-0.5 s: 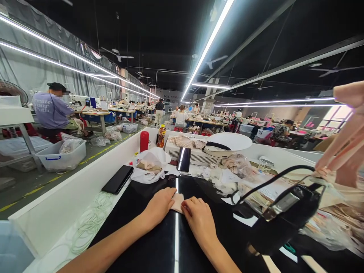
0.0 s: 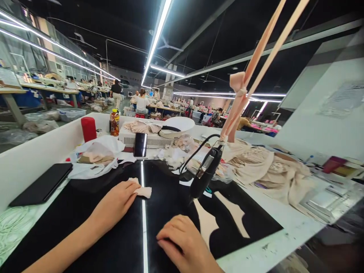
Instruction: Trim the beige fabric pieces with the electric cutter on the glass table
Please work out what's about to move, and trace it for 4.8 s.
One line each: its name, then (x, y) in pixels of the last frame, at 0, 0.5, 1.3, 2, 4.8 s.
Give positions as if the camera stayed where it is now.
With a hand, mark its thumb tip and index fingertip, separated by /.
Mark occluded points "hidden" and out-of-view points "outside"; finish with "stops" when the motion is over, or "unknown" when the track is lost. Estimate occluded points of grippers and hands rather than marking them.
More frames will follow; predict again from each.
sheer beige fabric piece: (138, 189) (130, 187) stops
sheer beige fabric piece: (206, 221) (210, 221) (210, 219) (209, 225) (161, 242)
left hand: (135, 192)/(141, 189) (180, 242)/(189, 245) (191, 243)/(200, 240) (193, 244)/(200, 243) (147, 214)/(145, 217)
right hand: (161, 237)/(158, 239) (205, 238)/(203, 239) (210, 235)/(205, 242) (214, 214)/(211, 220) (192, 244)/(187, 237)

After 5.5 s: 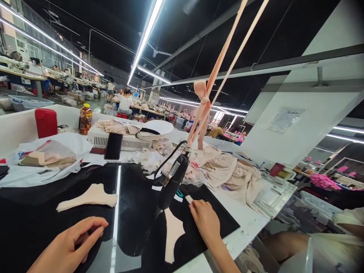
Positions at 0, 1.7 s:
sheer beige fabric piece: (190, 201) (216, 209)
right hand: (191, 206)/(192, 202) (218, 194)/(217, 192)

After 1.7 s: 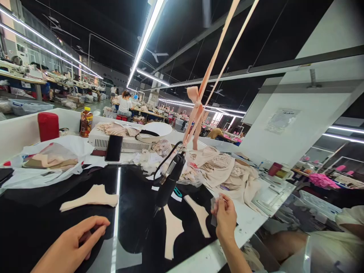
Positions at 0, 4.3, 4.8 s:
sheer beige fabric piece: (214, 208) (107, 254) (107, 259)
left hand: (105, 227)/(105, 226) (111, 252)/(110, 254) (101, 259)/(98, 270)

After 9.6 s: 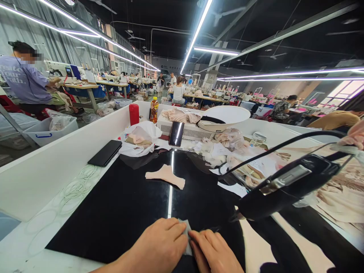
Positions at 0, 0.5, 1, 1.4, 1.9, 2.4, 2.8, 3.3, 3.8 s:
black electric cutter: (286, 186) (286, 186) (286, 186) (264, 169) (238, 190) (236, 192) (231, 191) (228, 189) (228, 188)
sheer beige fabric piece: (187, 237) (187, 236) (194, 247) stops
left hand: (181, 244)/(186, 240) (182, 245)/(186, 243) (184, 246)/(185, 245) (187, 247)/(187, 245) (191, 248)/(187, 244) (190, 248)/(188, 244) (189, 245)/(185, 245) (188, 247)/(186, 245) (188, 250)/(187, 244)

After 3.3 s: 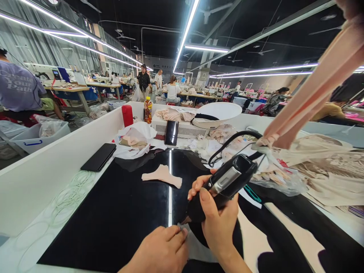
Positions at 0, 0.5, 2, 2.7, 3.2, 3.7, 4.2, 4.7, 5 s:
black electric cutter: (223, 187) (223, 185) (294, 228) (294, 229) (292, 224) (302, 228) (314, 233) (263, 223) (228, 213)
sheer beige fabric piece: (193, 246) (194, 247) (193, 240) (193, 240) (193, 239) (192, 237) (193, 238) (183, 247) (174, 252)
left hand: (188, 247)/(186, 244) (189, 249)/(187, 243) outside/(209, 260) outside/(217, 266) outside/(216, 266) outside/(214, 264) outside/(217, 267) outside/(169, 246) (150, 272)/(158, 259)
right hand: (198, 185)/(211, 175) (201, 186)/(213, 176) (257, 222)/(269, 207) (257, 226)/(270, 210) (257, 219)/(272, 207) (261, 221)/(274, 208) (269, 225)/(282, 210) (226, 228)/(236, 208) (195, 223)/(207, 203)

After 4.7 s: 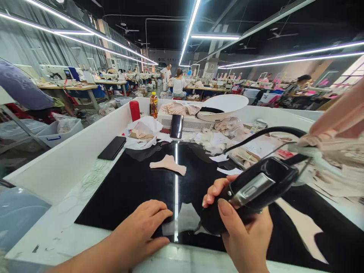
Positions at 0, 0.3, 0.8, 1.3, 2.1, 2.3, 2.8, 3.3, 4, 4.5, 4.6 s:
black electric cutter: (250, 194) (219, 187) (211, 189) (211, 191) (212, 191) (212, 191) (210, 190) (215, 191) (211, 191) stops
sheer beige fabric piece: (185, 220) (178, 223) (176, 228) (176, 229) (174, 227) (174, 226) (174, 227) (173, 222) (174, 229) (170, 226) (169, 226)
left hand: (162, 238)/(173, 218) (158, 236)/(164, 227) (159, 232)/(165, 230) (164, 231)/(165, 235) (163, 231)/(165, 226) (164, 228)/(166, 227) (160, 232)/(166, 231) (159, 233)/(164, 228) (160, 241)/(168, 235) (156, 235)/(161, 231) (156, 234)/(162, 228)
right hand: (217, 195)/(228, 182) (193, 192)/(204, 179) (184, 192)/(197, 179) (184, 195)/(197, 180) (185, 196)/(198, 180) (184, 195)/(199, 180) (184, 195)/(198, 180) (188, 195)/(199, 182) stops

